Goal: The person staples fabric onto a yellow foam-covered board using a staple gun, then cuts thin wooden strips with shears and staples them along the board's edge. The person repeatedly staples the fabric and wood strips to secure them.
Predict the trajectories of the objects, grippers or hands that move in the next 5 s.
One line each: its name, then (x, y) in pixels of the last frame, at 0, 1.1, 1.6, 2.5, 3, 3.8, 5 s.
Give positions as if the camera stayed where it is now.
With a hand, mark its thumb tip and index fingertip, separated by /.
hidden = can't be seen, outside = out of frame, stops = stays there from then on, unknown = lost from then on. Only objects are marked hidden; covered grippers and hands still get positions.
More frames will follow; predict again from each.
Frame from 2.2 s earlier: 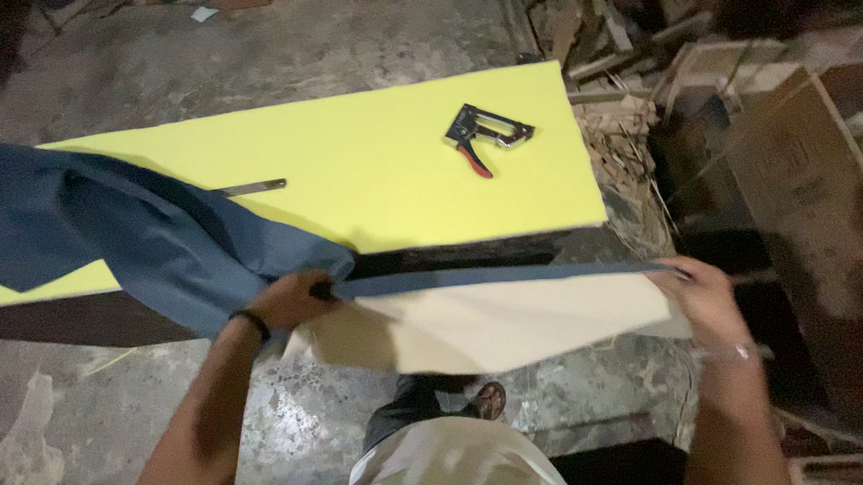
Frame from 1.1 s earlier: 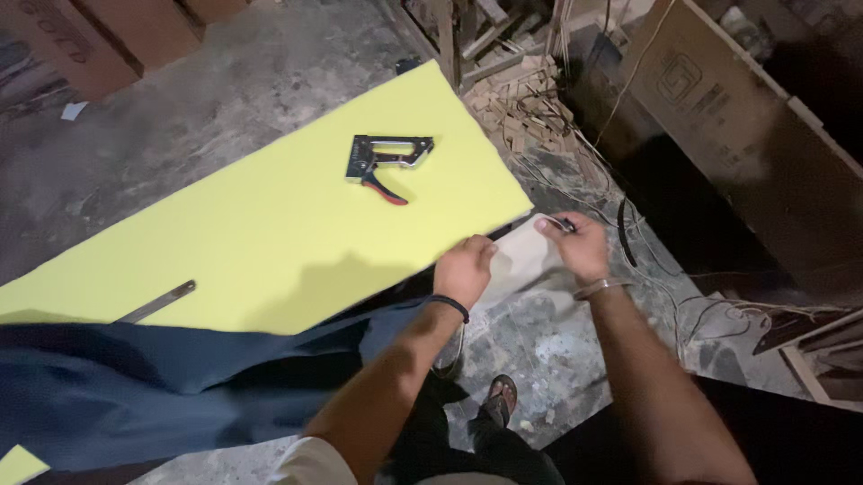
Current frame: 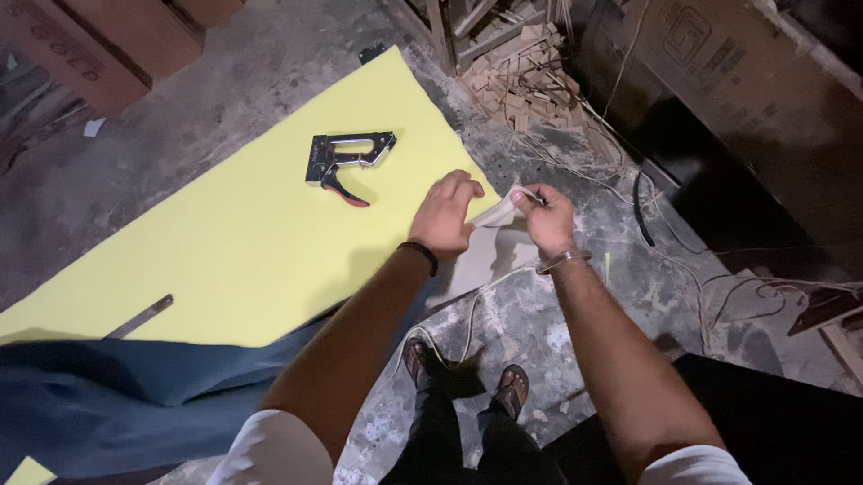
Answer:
blue fabric with cream backing: (216, 393) (195, 411) (201, 392) (334, 387) (339, 390) (229, 364) (113, 387)
staple gun with red handle: (344, 162) (343, 180) (499, 303) (496, 284) (491, 283) (470, 292) outside
left hand: (467, 226)/(479, 192) (491, 243)/(503, 223) (463, 250)/(495, 223) (459, 253)/(493, 229) (462, 257)/(496, 232) (329, 394)/(336, 377) (215, 383)/(204, 343)
right hand: (513, 193)/(514, 193) (350, 221)/(359, 179) (502, 333)/(509, 286) (490, 308)/(496, 276) (488, 289)/(491, 282) (473, 294)/(466, 288) (281, 465)/(306, 439)

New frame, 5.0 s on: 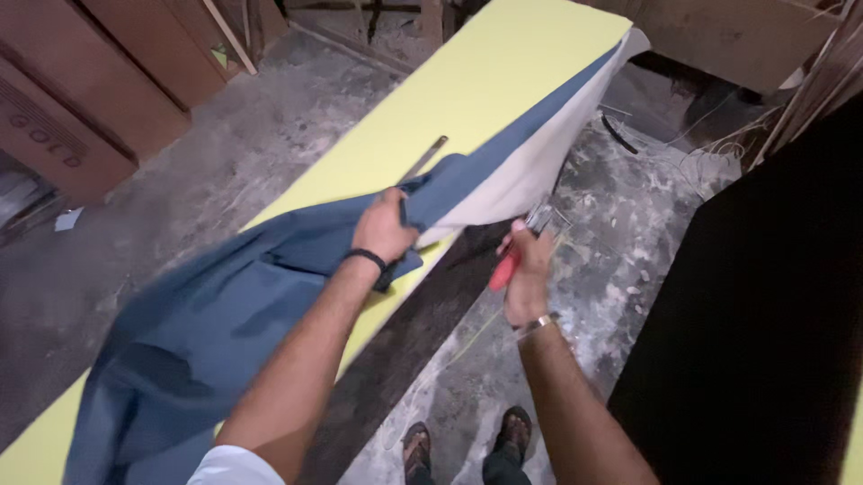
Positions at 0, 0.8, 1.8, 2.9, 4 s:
blue fabric with cream backing: (324, 256) (351, 256) (344, 350) (386, 340) (441, 350)
staple gun with red handle: (526, 240) (459, 248) (331, 428) (394, 477) (382, 470)
left hand: (414, 230)/(401, 196) (378, 311)/(380, 304) outside/(237, 442) outside outside
right hand: (521, 219)/(518, 223) (441, 246)/(447, 246) (285, 418)/(308, 407) (354, 468)/(374, 462) (356, 466)/(370, 456)

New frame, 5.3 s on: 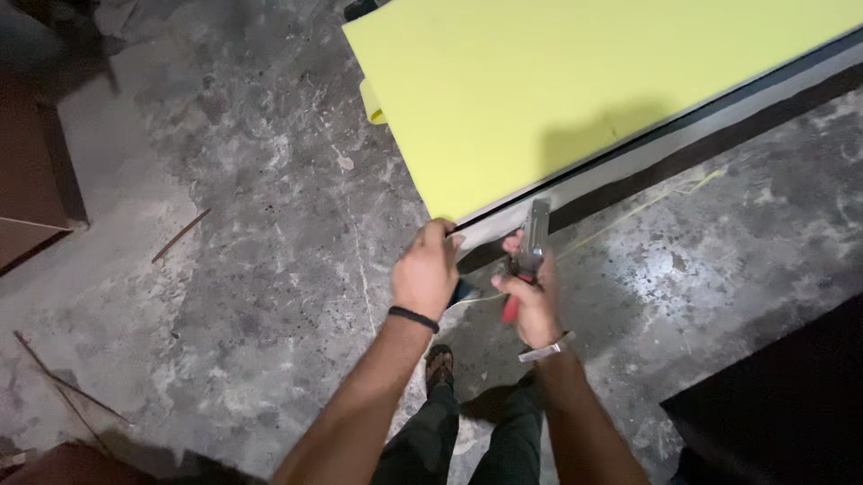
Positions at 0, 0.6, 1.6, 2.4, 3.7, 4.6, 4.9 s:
blue fabric with cream backing: (634, 158) (630, 173) outside stops
staple gun with red handle: (530, 249) (498, 255) (562, 246) (552, 229) (594, 217) (720, 153) (717, 153)
left hand: (454, 239)/(445, 227) (459, 228)/(470, 205) (515, 220)/(520, 179) (548, 186)/(543, 151) (540, 188)/(560, 136) (719, 124)/(746, 38) (701, 131)/(740, 45)
right hand: (497, 278)/(519, 233) (494, 273)/(504, 242) (572, 259)/(565, 246) (537, 210)/(543, 209) (568, 253)/(581, 210) (713, 145)/(708, 137) (700, 120)/(709, 118)

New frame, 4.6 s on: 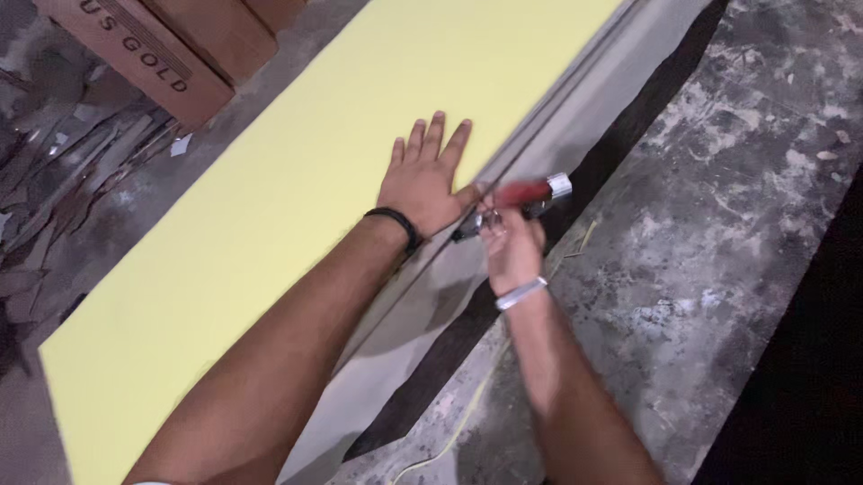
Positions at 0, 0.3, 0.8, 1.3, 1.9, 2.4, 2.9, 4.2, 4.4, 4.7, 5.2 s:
staple gun with red handle: (515, 205) (517, 204) (529, 195) (522, 205) (559, 193) (613, 122) (613, 123) (651, 63) (661, 58) (656, 64) (648, 84)
left hand: (481, 190)/(463, 122) (474, 200)/(460, 129) (484, 185)/(466, 117) (480, 185)/(466, 116) (493, 171)/(460, 104) (564, 129)/(552, 53) (548, 133)/(581, 99) (619, 63)/outside (618, 67)/outside (625, 59)/(635, 1) (611, 57)/outside
right hand: (502, 203)/(502, 195) (485, 185)/(496, 179) (490, 192)/(507, 176) (515, 241)/(510, 205) (549, 192)/(543, 172) (583, 108)/(585, 103) (609, 149)/(616, 108) (655, 65)/(641, 59) (631, 55)/(634, 49) (624, 59)/(625, 53) (656, 118)/(642, 72)

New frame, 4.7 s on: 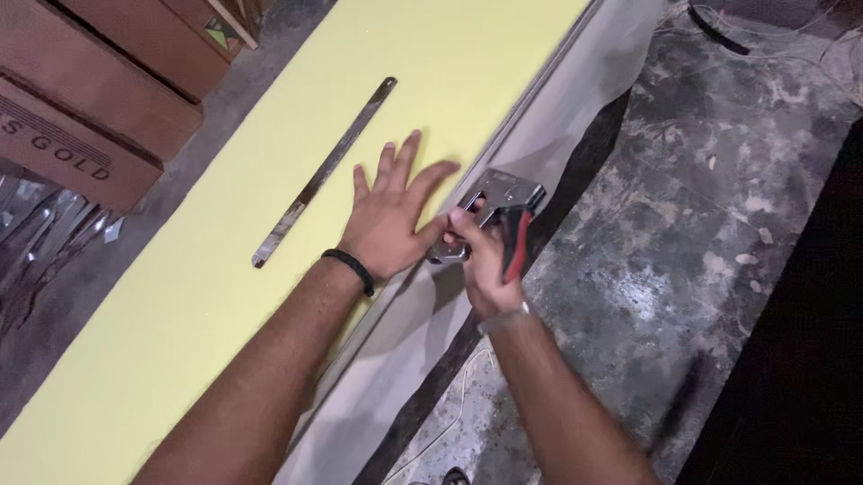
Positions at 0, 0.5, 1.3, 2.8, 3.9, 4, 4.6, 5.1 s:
staple gun with red handle: (494, 216) (528, 161) (591, 139) (656, 7) outside outside outside outside
left hand: (451, 223)/(452, 164) (437, 221)/(420, 147) (460, 175)/(434, 113) (522, 129)/(507, 53) (522, 137)/(509, 62) (525, 134)/(512, 59) (507, 206)/(492, 129) (535, 201)/(482, 145)
right hand: (456, 216)/(465, 201) (497, 276)/(480, 226) (528, 203)/(517, 203) (554, 200)/(567, 149) (571, 206)/(565, 184) (580, 213)/(572, 190) (560, 187)/(575, 121) (501, 149)/(481, 89)

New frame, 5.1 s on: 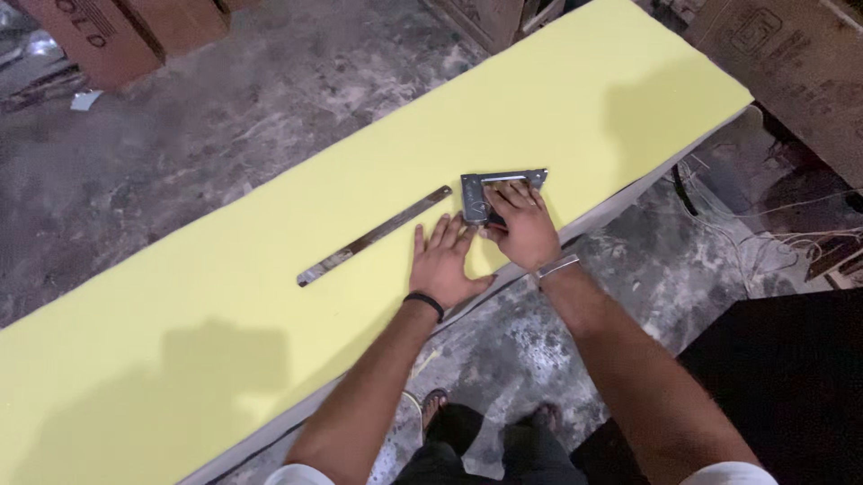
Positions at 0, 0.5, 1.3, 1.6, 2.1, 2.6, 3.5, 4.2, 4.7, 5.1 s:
blue fabric with cream backing: (452, 313) (452, 313) (528, 285) (592, 254) (561, 261) (578, 239) (602, 218) (539, 241) (586, 243) (653, 244)
staple gun with red handle: (496, 195) (519, 196) (488, 215) stops
left hand: (488, 281)/(469, 222) (485, 286)/(471, 233) (521, 162)/(511, 142) (637, 172)/(635, 165) (614, 167)/(594, 153) (568, 138)/(544, 147) (615, 110)/(598, 118) (650, 174)/(600, 148) (623, 150)/(613, 147) (706, 218)/(709, 173)
right hand: (480, 232)/(484, 185) (500, 239)/(497, 197) (704, 157)/(738, 135) (698, 179)/(703, 187) (684, 101)/(659, 107) (617, 166)/(616, 124) (597, 168)/(590, 173) (595, 103)/(585, 108) (773, 161)/(755, 164) (723, 205)/(708, 209)

